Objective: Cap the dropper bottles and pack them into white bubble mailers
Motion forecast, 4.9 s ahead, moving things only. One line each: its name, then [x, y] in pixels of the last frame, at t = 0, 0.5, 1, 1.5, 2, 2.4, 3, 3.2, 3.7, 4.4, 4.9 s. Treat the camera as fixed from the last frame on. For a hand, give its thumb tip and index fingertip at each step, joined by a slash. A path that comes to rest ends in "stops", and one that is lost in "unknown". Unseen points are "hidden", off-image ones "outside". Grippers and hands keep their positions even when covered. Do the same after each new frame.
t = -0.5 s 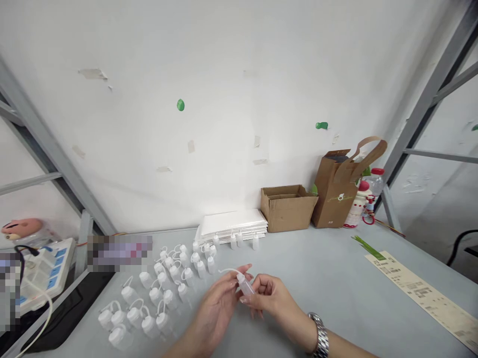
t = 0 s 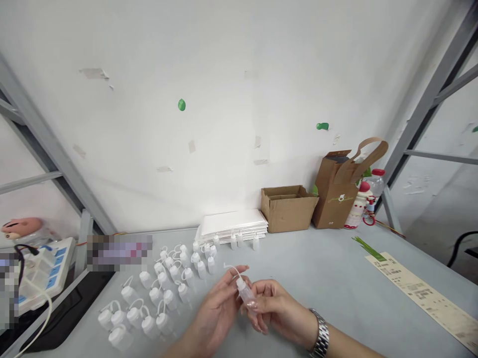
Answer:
small translucent dropper bottle: [246, 294] [248, 294] [225, 269] [232, 279] [235, 279] [244, 286] [245, 291] [247, 294] [248, 294] [245, 289] [246, 290]
white needle-tip cap with tether: [240, 283] [242, 278] [241, 295] [244, 288] [247, 281] [250, 274] [253, 283] [254, 288] [253, 292] [252, 286] [253, 287]
left hand: [239, 281]/[246, 269] [244, 283]/[249, 272] [230, 265]/[226, 258] [236, 272]/[221, 269] [244, 279]/[228, 278] [252, 291]/[238, 287] [252, 298]/[245, 294] [251, 302]/[249, 297] [248, 302]/[249, 299] [247, 299]/[246, 296] [246, 298]/[247, 296]
right hand: [249, 303]/[251, 309] [254, 291]/[243, 311] [252, 261]/[249, 280] [243, 297]/[238, 294] [249, 282]/[249, 284] [252, 275]/[252, 275] [254, 287]/[253, 285] [253, 289]/[258, 294] [256, 282]/[260, 295] [255, 288]/[251, 286] [254, 288]/[254, 293]

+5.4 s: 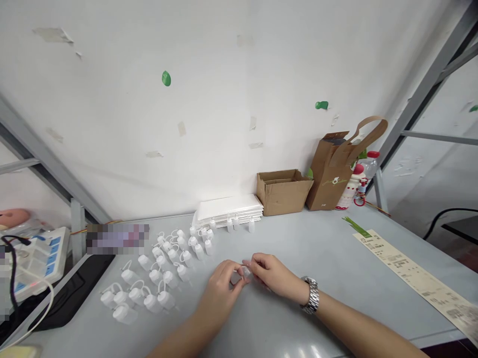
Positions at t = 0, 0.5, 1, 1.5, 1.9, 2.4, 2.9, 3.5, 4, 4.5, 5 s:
small translucent dropper bottle: [239, 275] [235, 260] [242, 265] [245, 268] [247, 276] [247, 260] [247, 272] [248, 274] [247, 284] [249, 278] [248, 279]
white needle-tip cap with tether: [246, 271] [241, 258] [243, 253] [242, 256] [241, 265] [236, 253] [235, 266] [237, 267] [235, 277] [237, 270] [237, 271]
left hand: [243, 277]/[244, 280] [237, 264]/[232, 267] [243, 263]/[235, 266] [226, 250]/[239, 250] [230, 250]/[245, 250] [230, 256]/[240, 249] [229, 253]/[242, 248] [228, 251]/[240, 249] [219, 246]/[224, 239] [226, 250]/[233, 241] [226, 251]/[235, 243]
right hand: [244, 260]/[257, 276] [252, 244]/[248, 259] [244, 278]/[239, 274] [243, 281]/[251, 281] [248, 288]/[259, 287] [250, 269]/[246, 269] [251, 280]/[255, 286] [252, 283]/[260, 288] [252, 294]/[263, 296] [254, 289]/[266, 290] [253, 291]/[265, 291]

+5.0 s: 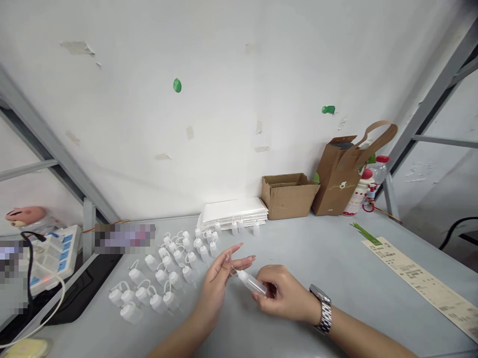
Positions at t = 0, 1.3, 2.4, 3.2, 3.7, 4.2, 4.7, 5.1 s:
small translucent dropper bottle: [253, 283] [256, 285] [255, 273] [252, 269] [264, 252] [265, 247] [269, 242] [269, 242]
white needle-tip cap with tether: [242, 274] [245, 276] [246, 263] [247, 265] [264, 246] [267, 242] [270, 237] [270, 237]
left hand: [232, 253]/[240, 246] [241, 257]/[247, 249] [234, 253]/[243, 255] [240, 258]/[243, 257] [247, 263]/[247, 259] [247, 264]/[249, 260] [246, 264]/[250, 260] [243, 265]/[249, 259]
right hand: [258, 295]/[270, 296] [262, 295]/[274, 293] [256, 285]/[270, 288] [252, 275]/[251, 273] [262, 252]/[269, 262] [265, 247]/[269, 254] [270, 234]/[275, 225] [254, 215]/[254, 212]

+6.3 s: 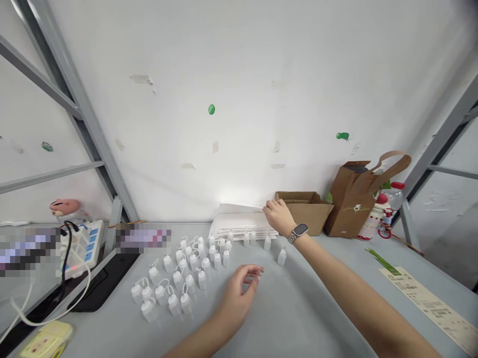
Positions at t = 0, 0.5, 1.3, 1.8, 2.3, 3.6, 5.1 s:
small translucent dropper bottle: [282, 257] [282, 257] [282, 257] [297, 247] [282, 271] [270, 278] hidden
white needle-tip cap with tether: [283, 252] [283, 252] [283, 252] [296, 240] [283, 265] [276, 268] hidden
white bubble mailer: [243, 208] [282, 198] [279, 326] [267, 303] [269, 320] [260, 324] [255, 319]
left hand: [259, 277]/[263, 272] [247, 261]/[243, 246] [265, 278]/[265, 271] [265, 281]/[264, 275] [271, 292]/[255, 291] [264, 274]/[261, 277] [254, 266]/[251, 281]
right hand: [266, 210]/[265, 214] [302, 233]/[297, 235] [291, 254]/[291, 241] [290, 241]/[289, 246] [280, 265]/[278, 270] [274, 264]/[275, 274] [262, 284]/[266, 299]

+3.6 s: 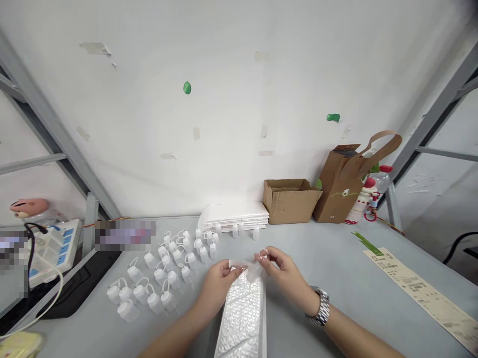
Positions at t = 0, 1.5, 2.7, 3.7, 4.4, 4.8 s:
small translucent dropper bottle: [255, 234] [255, 234] [255, 234] [256, 232] [264, 243] [249, 266]
left hand: [249, 265]/[247, 268] [238, 258]/[237, 273] [247, 264]/[248, 279] [246, 263]/[247, 277] [244, 262]/[246, 279] [242, 261]/[247, 276]
right hand: [259, 255]/[261, 265] [246, 276]/[252, 290] [262, 238]/[258, 223] [258, 242]/[253, 226] [263, 244]/[265, 225] [250, 261]/[247, 252]

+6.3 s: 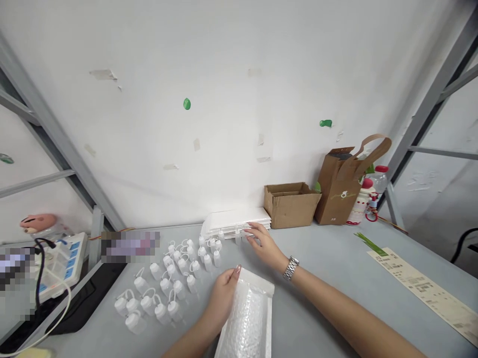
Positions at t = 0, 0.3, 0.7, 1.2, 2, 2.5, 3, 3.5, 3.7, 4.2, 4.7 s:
white bubble mailer: [247, 319] [247, 319] [246, 313] [246, 314] [246, 314] [245, 310] [248, 306] [253, 311] [251, 312] [259, 304] [344, 224]
small translucent dropper bottle: [243, 236] [243, 235] [249, 269] [242, 276] hidden hidden hidden hidden hidden hidden hidden
left hand: [244, 265]/[242, 284] [244, 264]/[242, 283] [240, 262]/[244, 275] [241, 265]/[245, 267] [240, 265]/[245, 267] [236, 261]/[241, 264] [244, 263]/[239, 256] [233, 255]/[240, 255] [240, 263]/[238, 256] [236, 259]/[238, 255] [240, 264]/[242, 259]
right hand: [248, 237]/[242, 232] [246, 232]/[241, 229] [260, 262]/[250, 258] [247, 278]/[247, 275] [244, 281]/[246, 284] [253, 269]/[252, 258] [255, 258]/[263, 270] [256, 267]/[247, 266] [254, 272]/[244, 269] [261, 252]/[272, 264] [337, 235]/[322, 228]

